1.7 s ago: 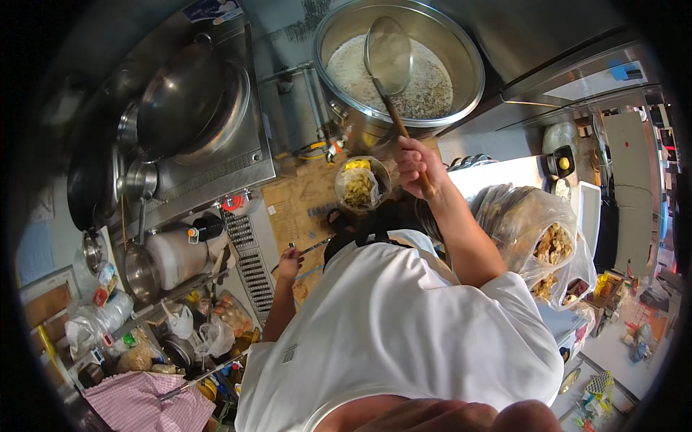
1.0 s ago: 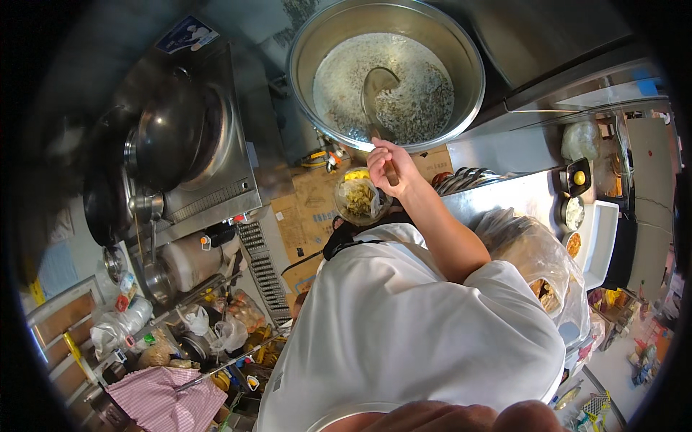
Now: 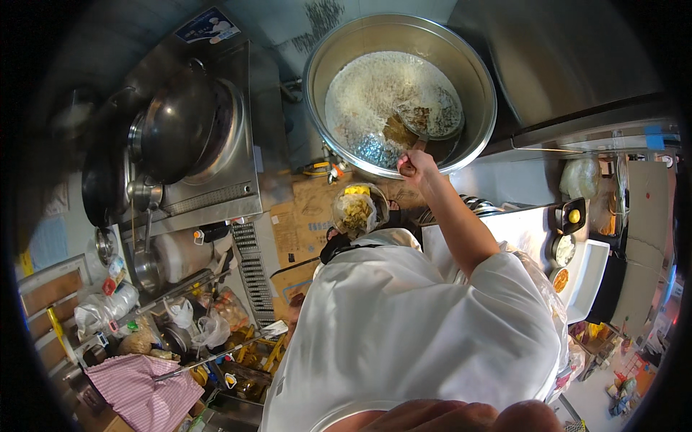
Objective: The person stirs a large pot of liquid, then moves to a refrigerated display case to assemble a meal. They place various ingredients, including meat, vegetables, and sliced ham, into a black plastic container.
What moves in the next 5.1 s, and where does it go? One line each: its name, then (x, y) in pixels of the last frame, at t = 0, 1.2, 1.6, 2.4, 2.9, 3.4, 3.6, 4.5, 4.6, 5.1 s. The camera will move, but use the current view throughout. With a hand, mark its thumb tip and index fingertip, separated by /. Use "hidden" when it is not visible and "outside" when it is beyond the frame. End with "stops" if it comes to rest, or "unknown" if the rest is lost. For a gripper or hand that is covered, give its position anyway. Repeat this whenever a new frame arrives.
mesh skimmer with wooden handle: (426, 122) (384, 90) (366, 96) (370, 100) (420, 75) (431, 108) (431, 129) (379, 131) (376, 127) (362, 114)
left hand: (305, 294)/(309, 293) (320, 302)/(320, 299) (320, 300)/(319, 297) (314, 292)/(317, 287) (326, 290)/(325, 287) (322, 297)/(320, 293) (325, 305)/(323, 301) (342, 305)/(336, 301) (340, 301)/(334, 297) (323, 288)/(320, 285)
right hand: (404, 155)/(405, 156) (388, 148)/(392, 152) (387, 152)/(395, 157) (430, 165)/(436, 169) (506, 110)/(513, 115) (515, 108)/(514, 91) (515, 121)/(512, 116) (479, 157)/(480, 153) (477, 162)/(479, 157) (443, 179)/(448, 177)

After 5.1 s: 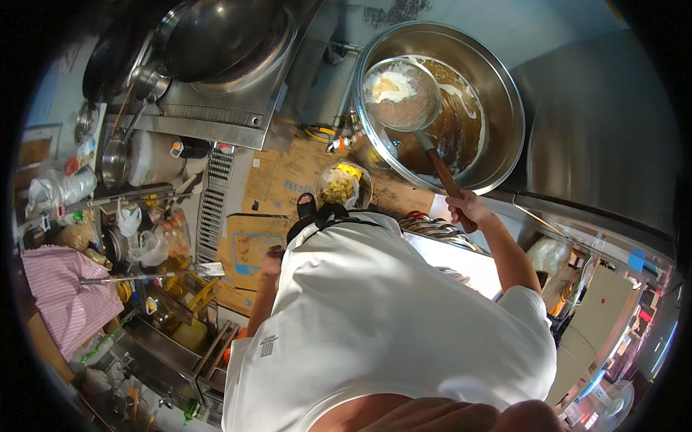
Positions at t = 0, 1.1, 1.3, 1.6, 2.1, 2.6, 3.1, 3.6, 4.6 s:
mesh skimmer with wooden handle: (407, 107) (405, 111) (418, 113) (412, 106) (412, 102) (458, 105) (448, 129) (438, 134) (337, 205)
left hand: (283, 249)/(281, 244) (280, 245)/(279, 242) (279, 246)/(278, 242) (276, 242)/(275, 237) (251, 248)/(252, 245) (249, 256)/(250, 254) (256, 291)/(258, 290) (249, 300)/(250, 300) (220, 342)/(221, 339)
right hand: (448, 199)/(452, 200) (427, 196)/(432, 202) (419, 195)/(425, 203) (425, 188)/(427, 197) (404, 187)/(403, 193) (432, 205)/(427, 212) (426, 232)/(419, 239) (403, 281)/(400, 284) (314, 276)/(327, 267)

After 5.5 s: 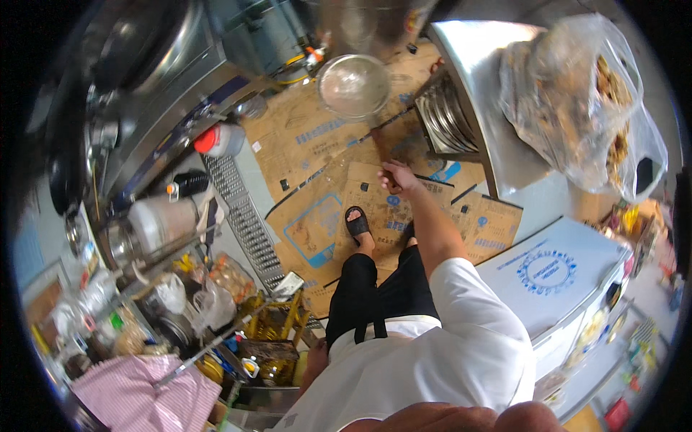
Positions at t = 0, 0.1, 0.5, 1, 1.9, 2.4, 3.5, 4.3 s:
left hand: (324, 343)/(324, 340) (324, 342)/(324, 339) (356, 310)/(356, 303) (532, 215)/(525, 206) (631, 209)/(629, 205) (625, 218)/(623, 215) (668, 153)/(668, 150) unknown
right hand: (384, 163)/(381, 170) (380, 160)/(380, 172) (423, 239)/(416, 239) (569, 238)/(561, 238) (630, 223)/(626, 223) (634, 237)/(631, 236) (643, 190)/(641, 189) (642, 144)/(640, 144)

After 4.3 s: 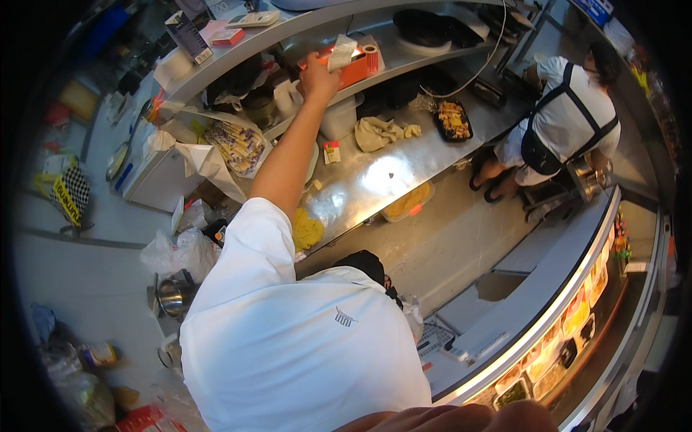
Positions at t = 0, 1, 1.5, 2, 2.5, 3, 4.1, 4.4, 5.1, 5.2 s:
long paper order receipt: (342, 53) (502, 165) (577, 223) (621, 263) (626, 284) (629, 280) (629, 282) (628, 278) stops
left hand: (342, 70)/(317, 53) (496, 208)/(501, 184) (589, 199)/(591, 205) (638, 246)/(638, 257) (642, 282)/(637, 292) (641, 295)/(634, 301) (615, 268)/(608, 279) (607, 265)/(606, 273) (604, 256)/(604, 262) (604, 255)/(604, 261)
right hand: (403, 327)/(403, 330) (507, 193)/(514, 182) (556, 256)/(565, 248) (585, 285)/(595, 280) (593, 287)/(600, 286) (606, 272)/(611, 273) (636, 302)/(644, 293) stops

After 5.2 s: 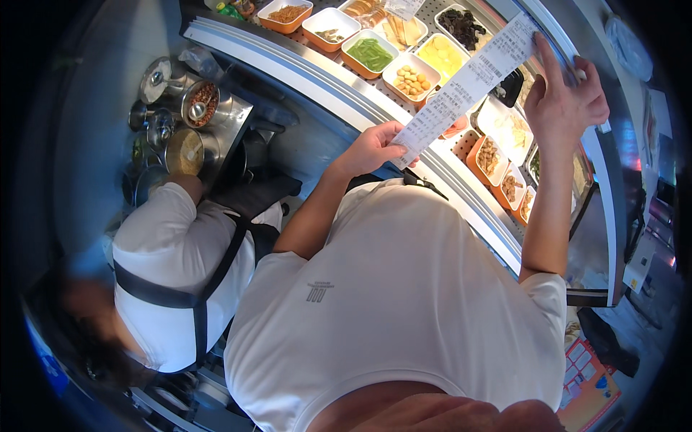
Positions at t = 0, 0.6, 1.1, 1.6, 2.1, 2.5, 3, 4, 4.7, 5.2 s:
long paper order receipt: (465, 90) (462, 86) (460, 84) (478, 54) stops
black plastic container of meat: hidden hidden hidden hidden hidden hidden (174, 396) (174, 396) (184, 397) (307, 384)
clear plastic lid: hidden hidden hidden hidden hidden hidden (175, 402) (175, 402) (183, 400) (306, 383)
left hand: (405, 149)/(414, 139) (401, 150)/(408, 140) (399, 147)/(406, 138) (384, 155)/(383, 145) (362, 247)/(355, 243) (377, 276)/(365, 271) (364, 317)/(356, 312) (345, 370)/(343, 366) (336, 375)/(333, 368) (296, 379)/(298, 364)
right hand: (546, 79)/(535, 41) (546, 78)/(531, 35) (548, 79)/(532, 36) (537, 91)/(547, 62) (415, 237)/(408, 227) (403, 262)/(391, 252) (397, 255)/(395, 246) (198, 371)/(201, 361) (159, 377)/(164, 376) (274, 372)/(275, 368)

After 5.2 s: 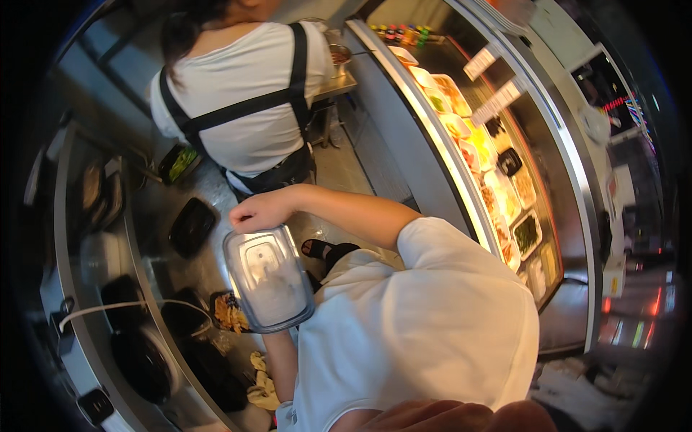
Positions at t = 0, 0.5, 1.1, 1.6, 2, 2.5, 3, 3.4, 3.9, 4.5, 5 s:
black plastic container of meat: (268, 279) (352, 264) (421, 206) (446, 182) (451, 172) (455, 169) (447, 163) (427, 173) (429, 161) (444, 162) (457, 183)
clear plastic lid: (268, 276) (352, 264) (419, 208) (444, 183) (450, 173) (453, 171) (452, 162) (457, 150) (602, 137) (589, 151) hidden
left hand: (250, 277)/(272, 254) (320, 258)/(335, 250) (388, 205)/(403, 202) (416, 177)/(431, 181) (428, 161)/(445, 171) (437, 143)/(457, 160) (438, 134)/(458, 156) (422, 140)/(443, 162) (421, 137)/(443, 151) (419, 144)/(433, 152) (438, 171)/(447, 177)
right hand: (245, 232)/(245, 233) (322, 222)/(339, 210) (406, 167)/(414, 162) (439, 143)/(450, 140) (448, 127)/(460, 131) (459, 117)/(464, 130) (463, 125)/(467, 143) (463, 140)/(473, 143) (623, 165)/(628, 157) (588, 175)/(591, 167) (520, 212)/(521, 213)

